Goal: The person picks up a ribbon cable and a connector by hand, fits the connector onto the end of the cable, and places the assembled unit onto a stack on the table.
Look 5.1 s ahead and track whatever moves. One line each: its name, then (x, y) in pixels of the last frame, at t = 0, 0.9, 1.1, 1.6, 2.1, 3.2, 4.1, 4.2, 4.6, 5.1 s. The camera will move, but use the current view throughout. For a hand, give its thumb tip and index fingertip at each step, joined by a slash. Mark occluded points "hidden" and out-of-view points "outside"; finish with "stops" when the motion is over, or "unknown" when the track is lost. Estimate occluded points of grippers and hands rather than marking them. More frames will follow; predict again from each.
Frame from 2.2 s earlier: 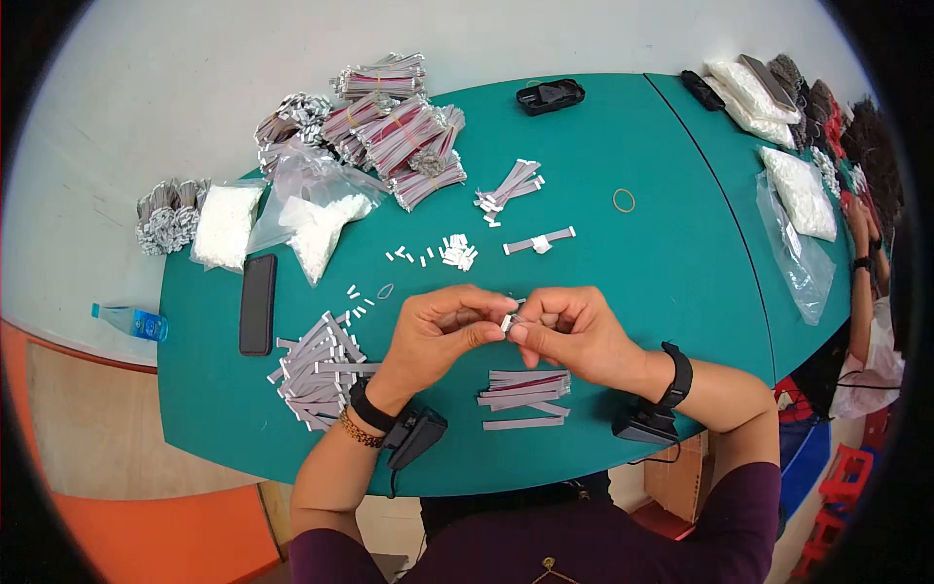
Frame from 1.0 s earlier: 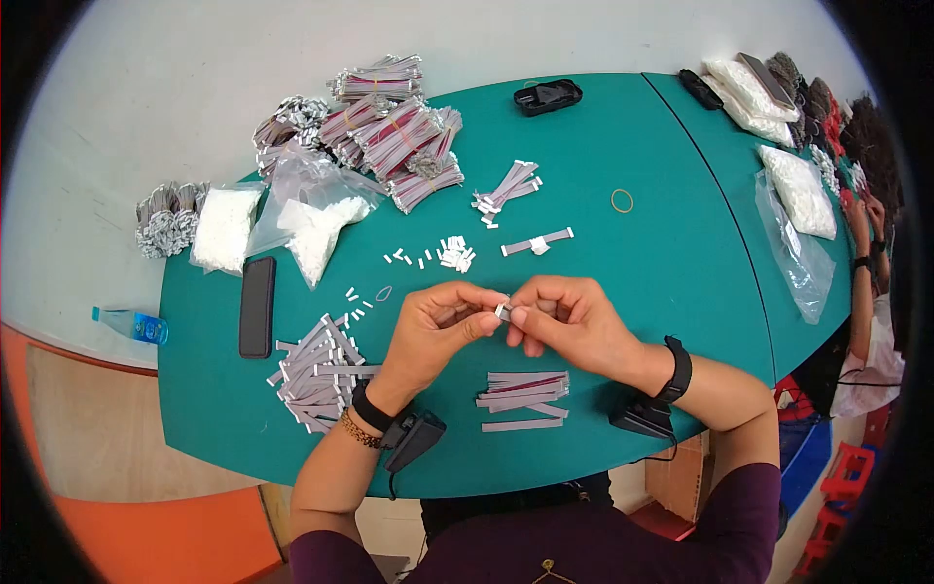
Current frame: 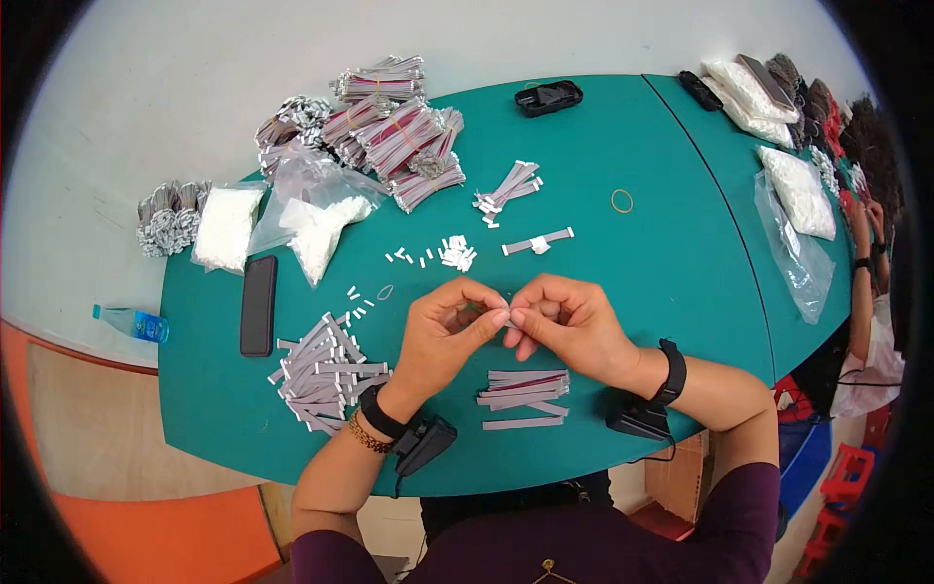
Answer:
grey ribbon cable: (512, 320) (511, 317) (511, 318) (517, 314) (526, 331) (515, 324) (513, 328) (512, 321) (504, 312) (494, 367)
small white connector: (505, 312) (505, 309) (505, 310) (505, 309) (502, 312) (504, 313) (506, 320) (505, 314) (484, 306) hidden
left hand: (502, 315)/(501, 307) (501, 308)/(504, 306) (502, 309)/(503, 307) (500, 302)/(505, 302) (496, 304)/(499, 321) (498, 305)/(506, 324) (505, 316)/(499, 324) (503, 309)/(499, 322) (485, 296)/(481, 318) (472, 381)/(482, 375)
right hand: (519, 314)/(515, 318) (517, 313)/(518, 318) (517, 313)/(518, 318) (521, 309)/(519, 312) (521, 311)/(521, 319) (519, 317)/(523, 325) (515, 323)/(518, 331) (515, 317)/(517, 324) (515, 313)/(520, 321) (538, 354)/(540, 361)

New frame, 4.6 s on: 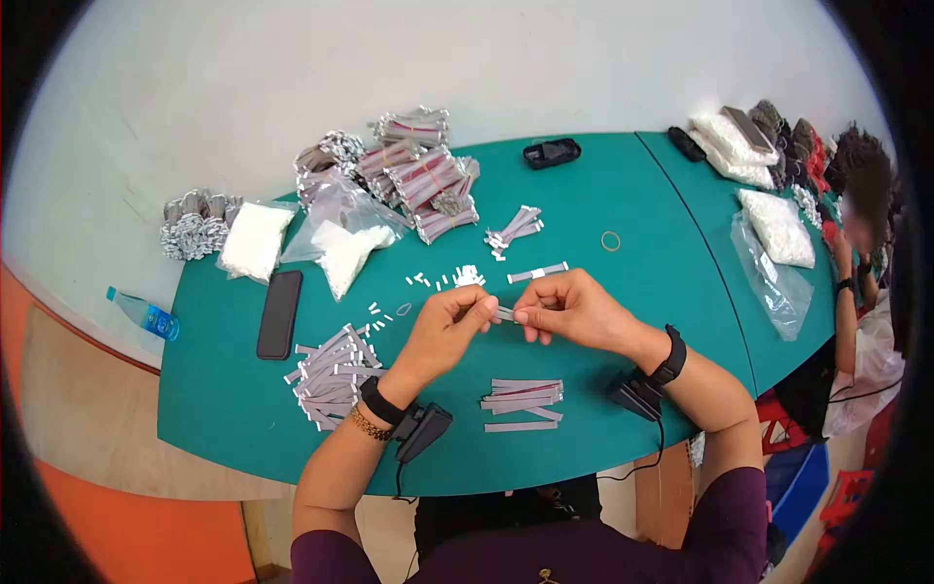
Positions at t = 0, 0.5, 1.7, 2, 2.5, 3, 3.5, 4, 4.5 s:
grey ribbon cable: (511, 315) (504, 344) (493, 454) (496, 437) (507, 368) (507, 334) (512, 338) stops
left hand: (496, 302)/(491, 322) (487, 357)/(493, 358) (469, 431)/(477, 419) (474, 410)/(481, 399) (481, 336)/(495, 337) (490, 306)/(492, 302) (490, 312)/(496, 310) stops
right hand: (519, 315)/(523, 324) (539, 329)/(541, 338) (479, 438)/(480, 437) (486, 425)/(487, 426) (497, 349)/(496, 359) (496, 316)/(498, 329) (499, 323)/(502, 333) stops

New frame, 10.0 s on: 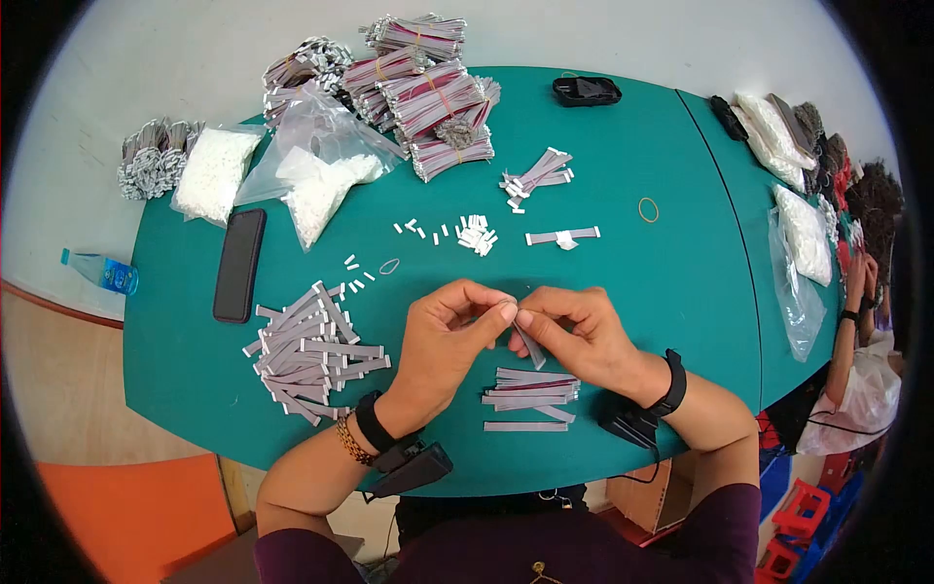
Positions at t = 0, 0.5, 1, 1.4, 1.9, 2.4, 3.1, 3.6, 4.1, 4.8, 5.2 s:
grey ribbon cable: (528, 339) (534, 338) (534, 338) (537, 343) (542, 341) (525, 328) (564, 315) (567, 317) (544, 343) (515, 344) (515, 344)
small white connector: hidden hidden hidden hidden hidden hidden hidden (501, 259) (495, 313) (494, 330) (494, 333)
left hand: (513, 310)/(515, 306) (510, 309)/(514, 306) (508, 308)/(514, 303) (509, 308)/(512, 303) (512, 306)/(516, 305) (511, 300)/(515, 303) (485, 262)/(483, 249) (501, 271)/(494, 267) (486, 319)/(497, 301) (485, 338)/(497, 321) (485, 334)/(501, 322)
right hand: (525, 316)/(517, 332) (529, 313)/(520, 333) (528, 314)/(521, 332) (524, 317)/(519, 331) (523, 316)/(517, 329) (525, 318)/(519, 335) (548, 286)/(538, 297) (548, 290)/(540, 302) (526, 326)/(520, 337) (513, 349)/(510, 359) (513, 351)/(510, 358)

